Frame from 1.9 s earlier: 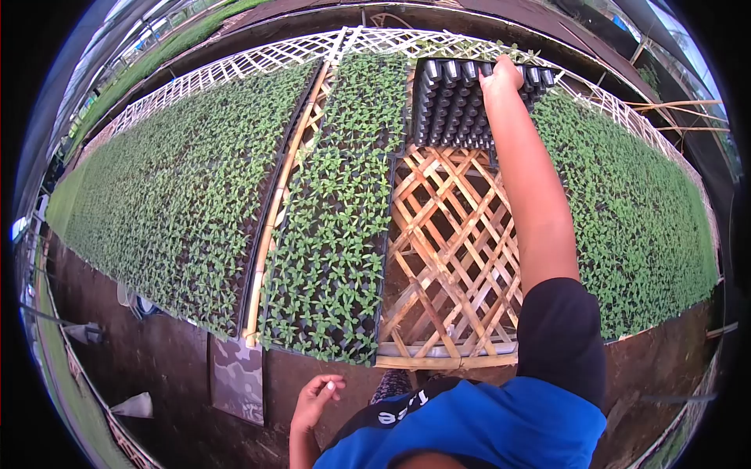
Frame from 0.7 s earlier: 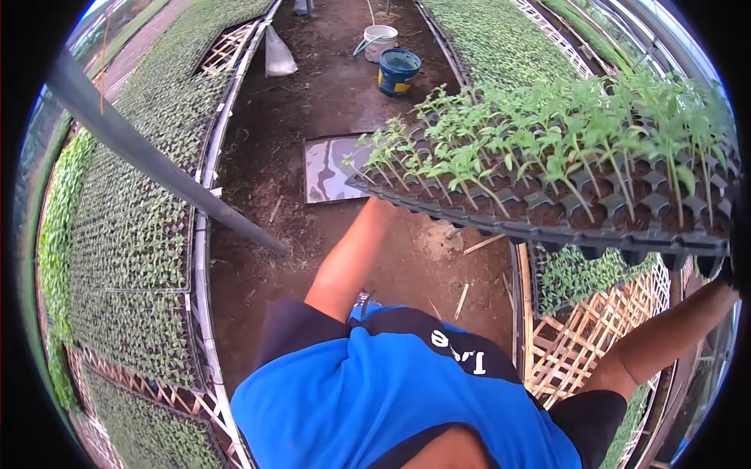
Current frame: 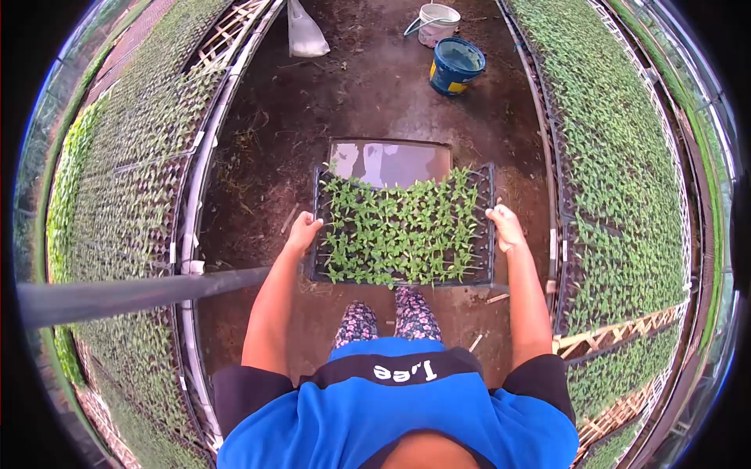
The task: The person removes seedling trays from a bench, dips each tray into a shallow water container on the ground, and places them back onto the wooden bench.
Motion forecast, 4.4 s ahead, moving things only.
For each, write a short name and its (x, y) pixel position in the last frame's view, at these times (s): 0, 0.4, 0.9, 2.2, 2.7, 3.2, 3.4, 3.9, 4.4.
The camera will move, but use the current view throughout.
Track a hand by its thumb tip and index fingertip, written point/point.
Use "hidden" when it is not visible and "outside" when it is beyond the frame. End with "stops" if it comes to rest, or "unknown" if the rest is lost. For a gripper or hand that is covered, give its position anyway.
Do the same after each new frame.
black seedling tray: (402, 229) (389, 185) (387, 180) (387, 190) (385, 190) (387, 190) stops
left hand: (322, 221)/(315, 223) (333, 187)/(328, 188) (334, 179)/(331, 181) (329, 192)/(327, 190) (329, 192)/(328, 190) (329, 190)/(329, 190) (329, 190)/(329, 189) (329, 190)/(328, 188) (340, 183)/(336, 185)
right hand: (488, 211)/(495, 216) (447, 186)/(451, 189) (444, 179)/(447, 182) (451, 194)/(452, 193) (452, 194)/(453, 193) (448, 194)/(449, 192) (448, 192)/(448, 191) (447, 192)/(449, 190) (437, 182)/(440, 184)

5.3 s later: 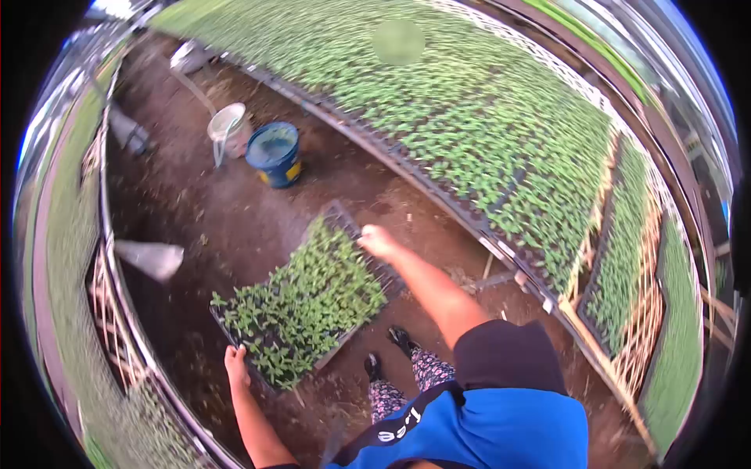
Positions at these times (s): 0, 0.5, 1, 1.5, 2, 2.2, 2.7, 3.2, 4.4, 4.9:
black seedling tray: (305, 303) (429, 344) (557, 453) (647, 404) (655, 351) (644, 349) (645, 349) (663, 366) stops
black seedling tray: (615, 287) (615, 287) (615, 287) (615, 287) (615, 287) (615, 287) (615, 287) (615, 287) (615, 287) (636, 277)
left hand: (244, 348)/(238, 355) (355, 338)/(345, 340) (581, 416)/(580, 412) (680, 354)/(681, 347) (679, 302)/(679, 296) (667, 299)/(667, 294) (665, 296)/(666, 292) (676, 313)/(679, 310) (575, 430)/(576, 422) (518, 454)/(517, 447)
right hand: (359, 242)/(365, 243) (500, 365)/(502, 361) outside (626, 460)/(624, 465) (641, 402)/(640, 406) (635, 402)/(635, 404) (637, 398)/(636, 399) (636, 399)/(635, 400) (602, 341)/(596, 342) (638, 318)/(637, 326)

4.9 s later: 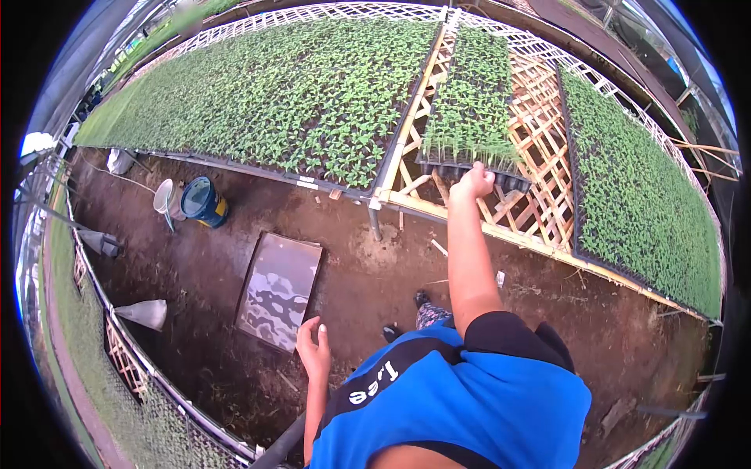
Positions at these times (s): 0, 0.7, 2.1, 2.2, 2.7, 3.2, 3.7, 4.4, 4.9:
black seedling tray: (472, 131) (494, 62) (269, 275) (276, 284) (286, 297) (292, 297) stops
left hand: (322, 330)/(317, 322) (312, 309)/(306, 304) (245, 326)/(242, 329) (254, 327)/(252, 331) (264, 339)/(262, 341) (270, 340)/(269, 343) stops
right hand: (476, 164)/(479, 172) (512, 2)/(519, 10) (226, 232)/(224, 233) (249, 246)/(250, 242) (281, 252)/(284, 249) (295, 250)/(298, 247) stops

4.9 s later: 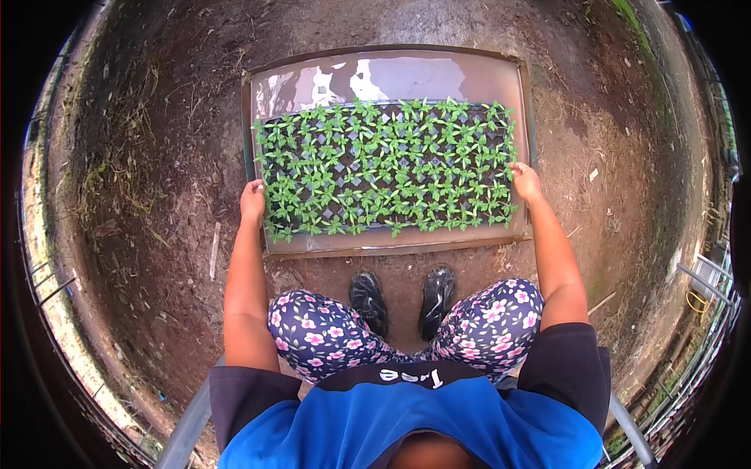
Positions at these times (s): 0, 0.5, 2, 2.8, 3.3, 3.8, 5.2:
black seedling tray: (386, 168) (380, 172) hidden hidden hidden hidden outside

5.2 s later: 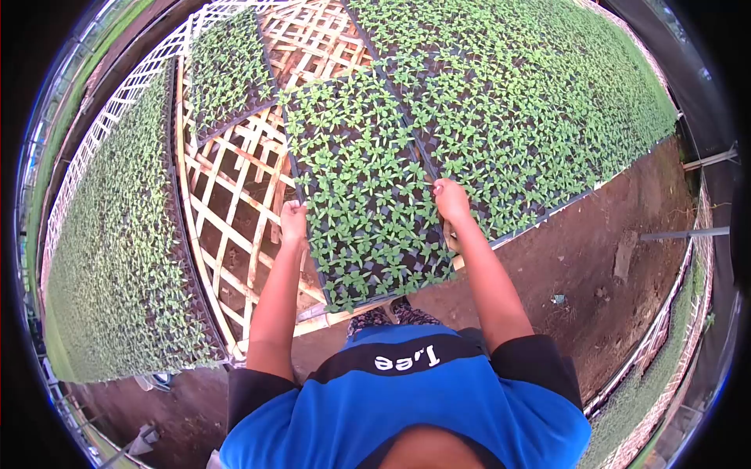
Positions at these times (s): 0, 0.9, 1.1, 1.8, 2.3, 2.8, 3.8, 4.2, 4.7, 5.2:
black seedling tray: (364, 188) (307, 60) (301, 30) (307, 28) (277, 38) (277, 38) (277, 38) (277, 38) (277, 38) hidden
black seedling tray: (229, 73) (229, 73) (229, 73) (229, 73) (229, 73) (229, 73) (192, 78) (185, 65) (122, 116) (212, 428)
left hand: (305, 204)/(302, 204) (280, 86)/(273, 93) (275, 45)/(267, 49) (271, 33)/(267, 32) (302, 192)/(297, 185) (267, 258)/(264, 247) (205, 301)/(200, 285) (194, 318)/(189, 303) (205, 316)/(214, 308) outside/(242, 460)
right hand: (439, 187)/(438, 185) (372, 63)/(374, 55) (349, 22)/(351, 18) (354, 12)/(358, 6) (290, 127)/(289, 126) (234, 137)/(234, 140) (153, 64)/(154, 68) (121, 51)/(130, 44) unknown

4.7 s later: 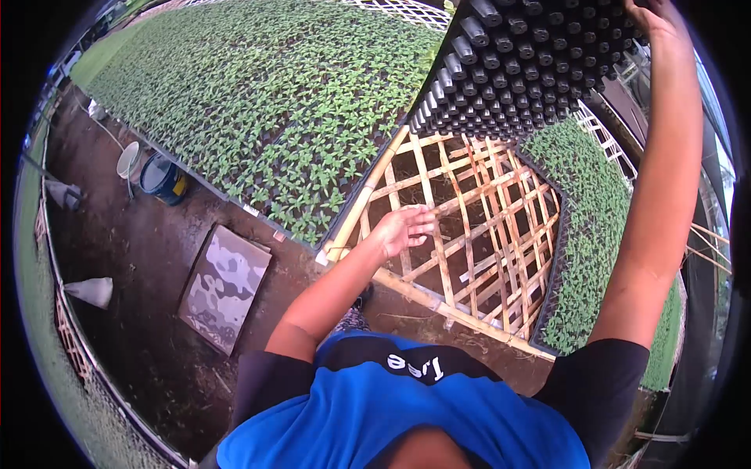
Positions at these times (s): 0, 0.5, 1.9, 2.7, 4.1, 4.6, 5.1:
black seedling tray: (522, 64) (325, 281) (217, 298) stops
left hand: (418, 207)/(428, 211) (209, 359)/(219, 343) (202, 337)/(202, 340) (204, 338)/(204, 338) (208, 340)/(206, 339) (207, 339)/(205, 339) (202, 336)/(203, 338)

